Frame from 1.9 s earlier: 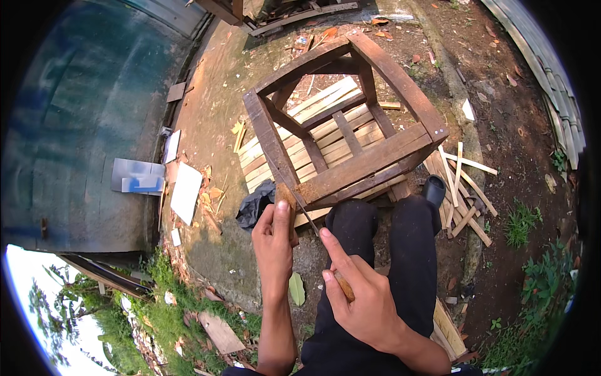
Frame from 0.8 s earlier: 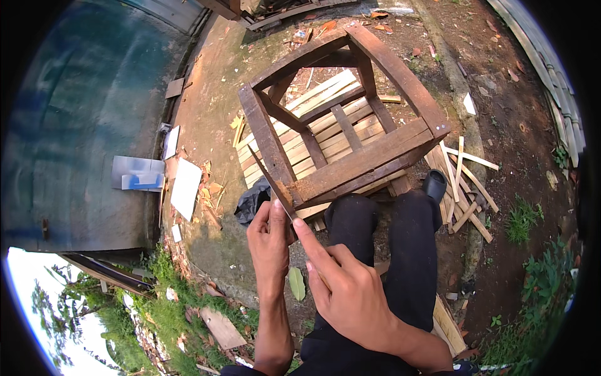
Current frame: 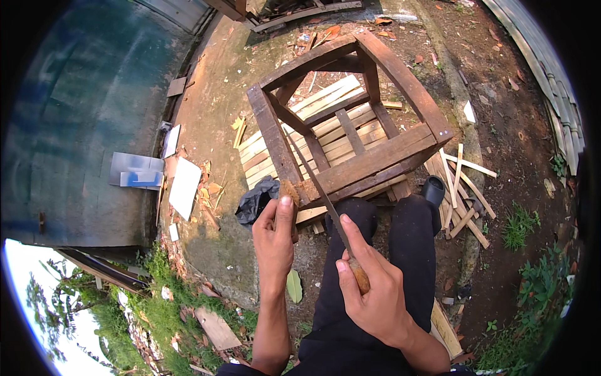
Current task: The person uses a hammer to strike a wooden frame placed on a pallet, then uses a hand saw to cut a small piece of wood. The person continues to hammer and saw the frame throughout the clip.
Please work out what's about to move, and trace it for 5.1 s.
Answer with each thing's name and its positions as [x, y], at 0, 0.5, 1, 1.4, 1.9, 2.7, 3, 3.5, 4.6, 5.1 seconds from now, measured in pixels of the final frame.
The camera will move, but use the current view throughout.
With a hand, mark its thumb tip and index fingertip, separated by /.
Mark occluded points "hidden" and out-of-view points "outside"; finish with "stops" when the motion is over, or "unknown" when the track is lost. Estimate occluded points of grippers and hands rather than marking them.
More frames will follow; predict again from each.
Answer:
hand saw with wooden handle: [327, 202] [308, 227] [313, 238] [306, 235] [327, 201] [362, 192] [388, 164] [340, 204] [352, 248] [324, 267]
small wood block: [289, 196] [287, 198] [287, 202] [283, 198] [287, 195] [240, 211] [242, 249] [297, 263] [334, 310] [314, 303]
left hand: [282, 196]/[293, 220] [279, 198]/[290, 222] [278, 198]/[286, 222] [274, 197]/[287, 216] [280, 196]/[291, 219] [217, 198]/[254, 205] [214, 217]/[261, 238] [248, 244]/[299, 238] [337, 321]/[329, 301] [311, 310]/[304, 275]
right hand: [340, 272]/[347, 227] [311, 265]/[320, 239] [319, 279]/[328, 262] [313, 273]/[322, 259] [337, 262]/[347, 249] [371, 237]/[382, 213] [380, 224]/[395, 197] [339, 255]/[345, 236] [354, 308]/[358, 299] [339, 319]/[342, 311]

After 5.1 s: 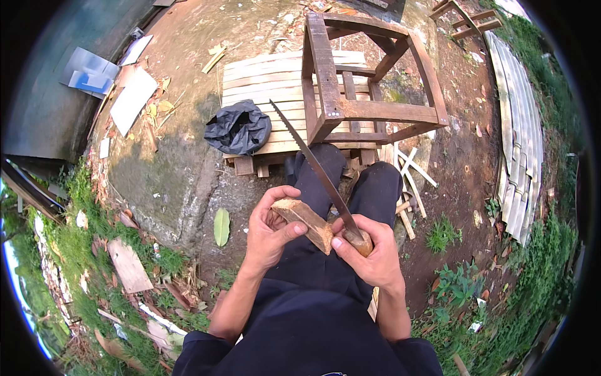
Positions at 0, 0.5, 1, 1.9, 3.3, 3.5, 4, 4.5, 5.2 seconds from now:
hand saw with wooden handle: [327, 183] [337, 172] [342, 167] [367, 168] [399, 165] [392, 167] [371, 174] [395, 169] [357, 155]
small wood block: [304, 222] [312, 222] [320, 226] [331, 230] [339, 221] [330, 208] [331, 210] [334, 230] [300, 125]
left hand: [305, 227]/[294, 192] [317, 233]/[300, 190] [325, 244]/[323, 199] [329, 231]/[340, 200] [328, 210]/[357, 188] [316, 192]/[346, 178] [311, 196]/[333, 180] [310, 224]/[327, 217] [304, 123]/[295, 118]
right hand: [334, 239]/[335, 232] [339, 235]/[342, 229] [338, 233]/[342, 215] [356, 234]/[359, 223] [367, 218]/[366, 200] [370, 227]/[373, 200] [348, 235]/[354, 213] [362, 233]/[371, 211] [358, 196]/[366, 168]

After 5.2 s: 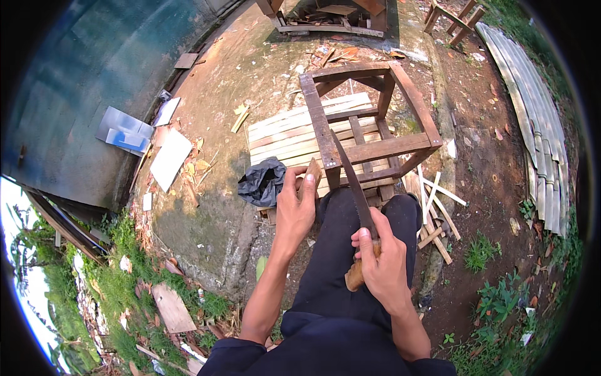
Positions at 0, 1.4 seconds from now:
hand saw with wooden handle: [358, 196] [330, 181]
small wood block: [311, 177] [308, 161]
left hand: [312, 175]/[306, 172] [310, 157]/[304, 164]
right hand: [362, 231]/[368, 206] [333, 241]/[342, 192]

